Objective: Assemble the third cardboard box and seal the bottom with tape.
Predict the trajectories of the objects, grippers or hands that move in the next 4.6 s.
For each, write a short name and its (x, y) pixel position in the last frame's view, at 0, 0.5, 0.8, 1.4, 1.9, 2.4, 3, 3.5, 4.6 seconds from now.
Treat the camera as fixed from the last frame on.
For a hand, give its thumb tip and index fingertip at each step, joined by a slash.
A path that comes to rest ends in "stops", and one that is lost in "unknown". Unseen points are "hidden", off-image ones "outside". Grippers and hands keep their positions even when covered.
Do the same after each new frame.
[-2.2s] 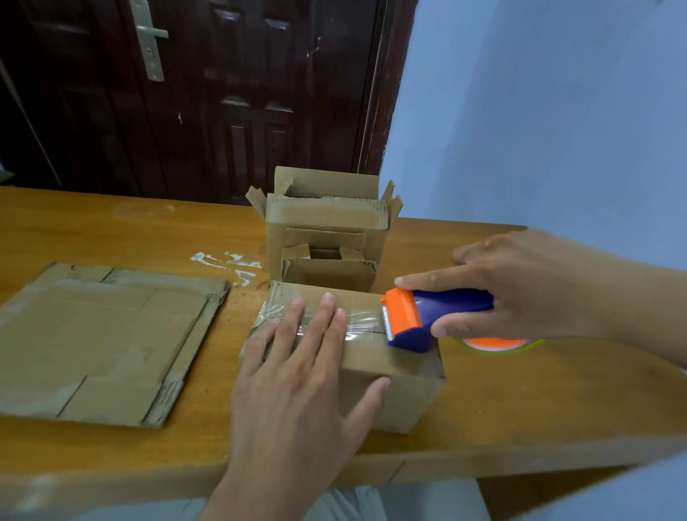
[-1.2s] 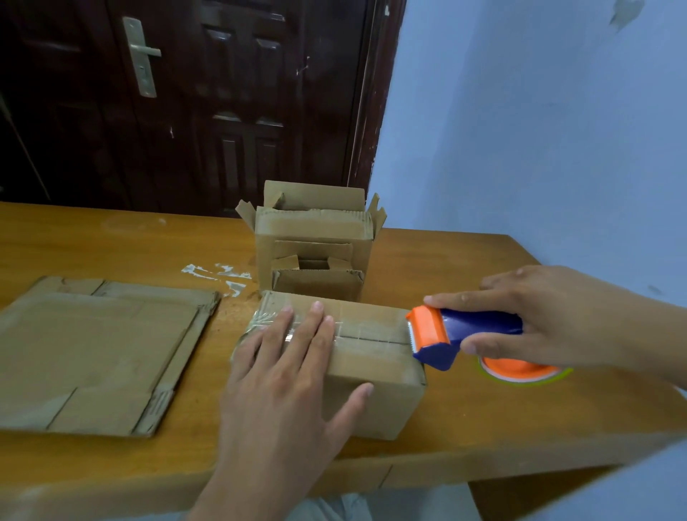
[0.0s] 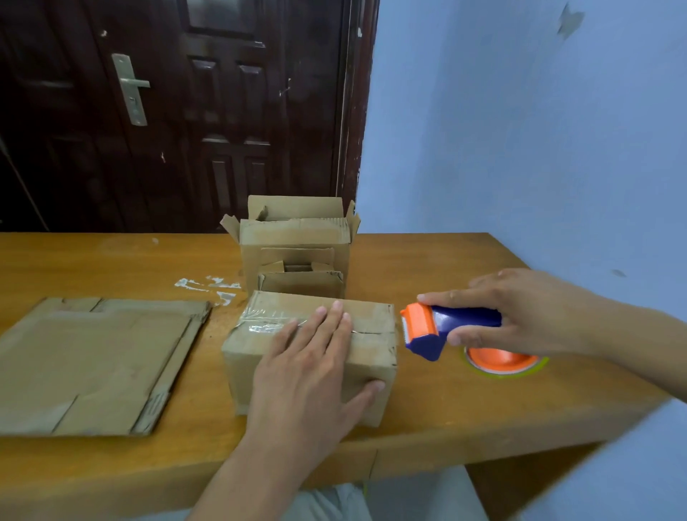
blue and orange tape dispenser: (462, 331) (470, 314) (492, 318) (499, 324) (456, 342) (439, 357) (463, 370) (467, 382) (393, 398)
taped cardboard box: (309, 352) (313, 345) (312, 346) (315, 343) (314, 346) (307, 349) (306, 356) (295, 359) (303, 369)
left hand: (378, 382)/(338, 329) (395, 388)/(373, 317) (394, 387)/(373, 320) (397, 393)/(383, 319) (397, 395)/(390, 317) (402, 381)/(403, 327) (406, 379)/(395, 348) (419, 359)/(381, 338) (255, 330)/(244, 283)
right hand: (463, 337)/(416, 296) (454, 342)/(419, 297) (482, 339)/(448, 298) (451, 344)/(419, 302) (406, 359)/(397, 324) (406, 370)/(392, 333) (440, 361)/(424, 339) (442, 348)/(431, 326) (401, 315)/(402, 277)

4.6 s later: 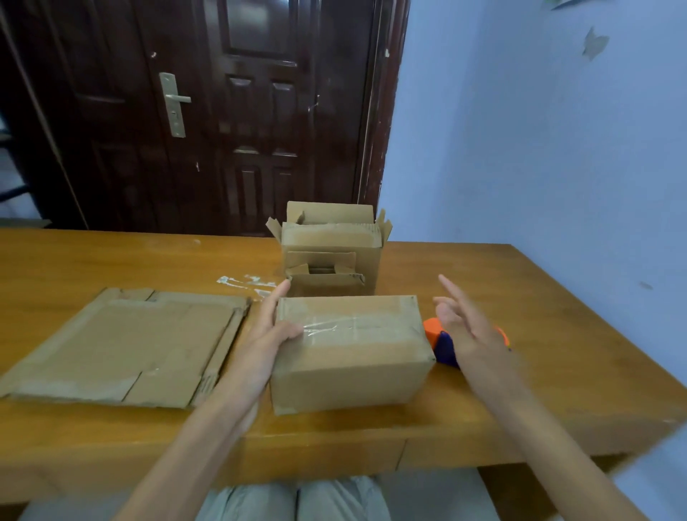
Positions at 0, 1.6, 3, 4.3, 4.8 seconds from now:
blue and orange tape dispenser: (444, 344) (444, 344) (444, 344) (410, 319) (394, 319)
taped cardboard box: (349, 351) (358, 352) (351, 336) (351, 353) (350, 346)
left hand: (304, 317)/(293, 276) (285, 309)/(310, 300) (338, 367)/(319, 301) (339, 349)/(339, 323) (327, 299)/(349, 299)
right hand: (436, 309)/(435, 276) (414, 297)/(406, 282) (415, 281)/(417, 276) (385, 296)/(381, 303) (373, 295)/(369, 298)

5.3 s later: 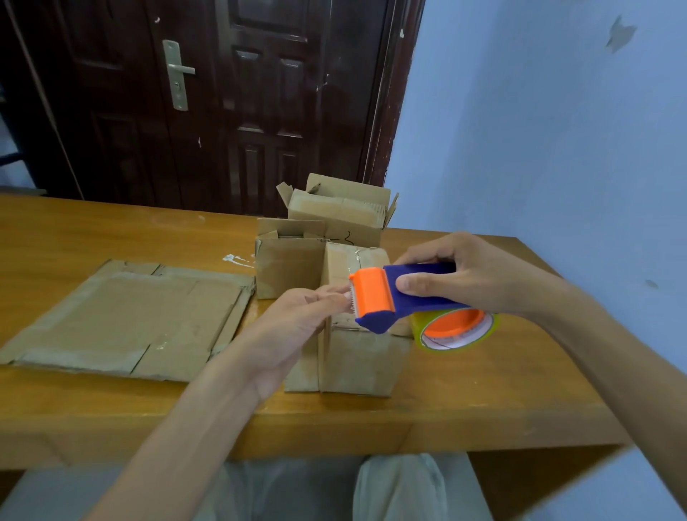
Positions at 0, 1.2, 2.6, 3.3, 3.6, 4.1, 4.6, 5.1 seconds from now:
blue and orange tape dispenser: (421, 301) (404, 295) (468, 314) (463, 311) stops
taped cardboard box: (363, 335) (363, 335) (363, 335) (363, 335) (368, 316) stops
left hand: (367, 289)/(380, 298) (357, 299)/(370, 301) (339, 317)/(335, 336) (329, 305)/(333, 327) (343, 301)/(332, 329) (344, 295)/(342, 326) (353, 299)/(337, 326) (349, 308)/(338, 330)
right hand: (399, 277)/(386, 272) (391, 260)/(375, 261) (440, 292)/(433, 301) (436, 294)/(415, 297) (439, 297)/(424, 309) stops

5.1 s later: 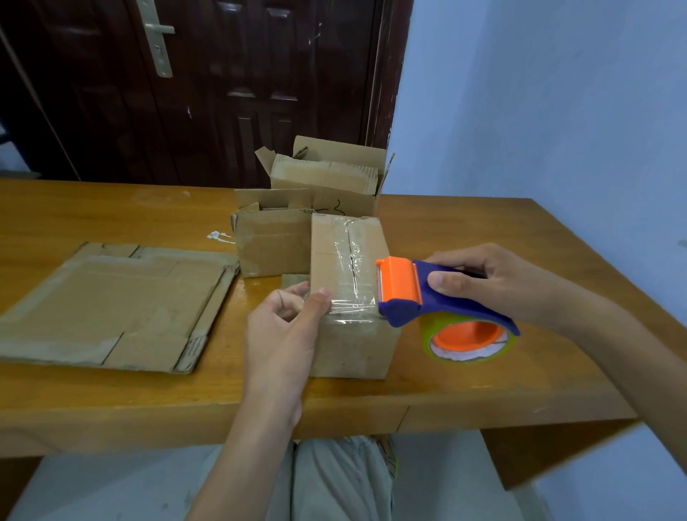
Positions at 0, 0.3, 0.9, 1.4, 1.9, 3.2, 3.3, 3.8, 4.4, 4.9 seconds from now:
blue and orange tape dispenser: (444, 302) (449, 301) (502, 303) (488, 307) (473, 319) (522, 314) (517, 312) (467, 338) (472, 307) (516, 344)
taped cardboard box: (350, 300) (352, 299) (354, 296) (355, 294) (355, 291) (358, 289) (358, 291) (360, 292) stops
left hand: (329, 288)/(317, 314) (327, 287)/(314, 318) (328, 284)/(299, 288) (336, 328)/(350, 306) (357, 358)/(362, 301) (393, 299)/(380, 285) (393, 299)/(379, 287) (398, 301)/(385, 289) (391, 302)/(383, 287) (360, 309)/(358, 262)
right hand: (426, 273)/(413, 287) (432, 274)/(421, 286) (478, 275)/(461, 281) (470, 285)/(454, 293) (461, 293)/(442, 302) (455, 291)/(450, 293) (448, 287)/(452, 290) (422, 321)/(444, 307) (464, 314)/(460, 283) (415, 319)/(419, 281)

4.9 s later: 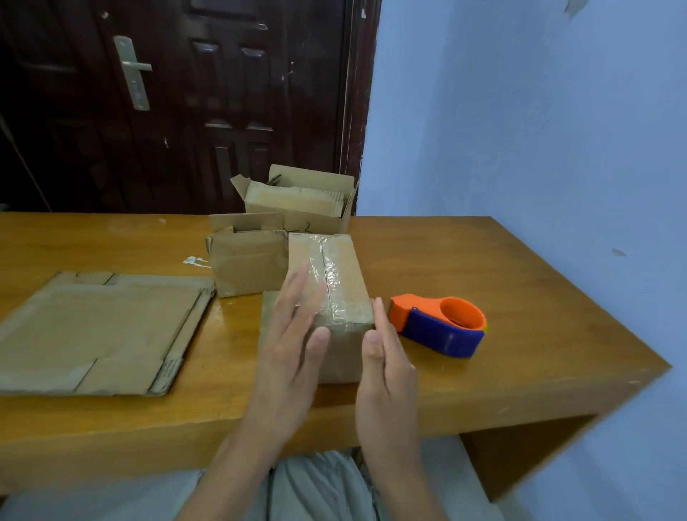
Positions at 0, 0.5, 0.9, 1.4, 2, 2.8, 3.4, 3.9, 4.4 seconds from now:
taped cardboard box: (331, 308) (322, 310) (323, 312) (321, 317) (322, 314) (320, 312) (319, 317) (319, 326) (321, 289)
left hand: (324, 320)/(322, 278) (306, 323)/(278, 282) (285, 311)/(283, 279) (290, 326)/(295, 297) (304, 333)/(294, 306) (316, 324)/(294, 308) (296, 317)/(298, 307) (278, 282)/(288, 278) (297, 288)/(280, 251)
right hand: (373, 327)/(378, 293) (369, 328)/(379, 296) (379, 318)/(370, 298) (375, 323)/(365, 297) (368, 323)/(365, 298) (345, 314)/(356, 303) (364, 312)/(355, 305) (381, 284)/(373, 268) (357, 267)/(367, 233)

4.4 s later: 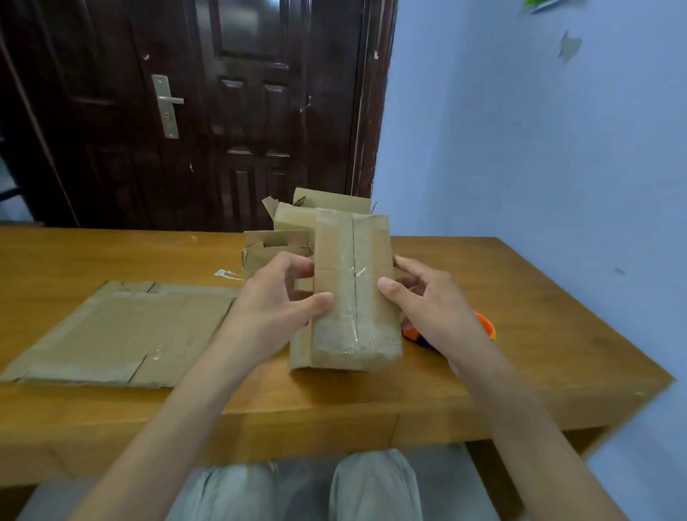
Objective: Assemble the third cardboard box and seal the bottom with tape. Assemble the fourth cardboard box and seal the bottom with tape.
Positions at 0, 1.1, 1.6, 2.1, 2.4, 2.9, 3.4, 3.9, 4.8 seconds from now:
taped cardboard box: (354, 290) (343, 325) (347, 319) (343, 320) (348, 308) (371, 286) (369, 279) (382, 267) (382, 267)
flattened cardboard box: (129, 333) (129, 333) (129, 333) (129, 333) (129, 333) (129, 333) (129, 333) (129, 333) (102, 335)
left hand: (331, 292)/(316, 260) (346, 359)/(308, 297) (354, 317)/(324, 263) (373, 292)/(339, 288) (374, 307)/(355, 273) (364, 271)/(368, 254) (354, 261)/(360, 241) (148, 291)/(155, 270) (64, 309)/(54, 310)
right hand: (382, 275)/(390, 246) (340, 374)/(379, 301) (377, 322)/(376, 286) (346, 317)/(359, 288) (384, 292)/(379, 272) (387, 279)/(382, 238) (379, 276)/(379, 233) (209, 304)/(211, 268) (206, 296)/(216, 275)

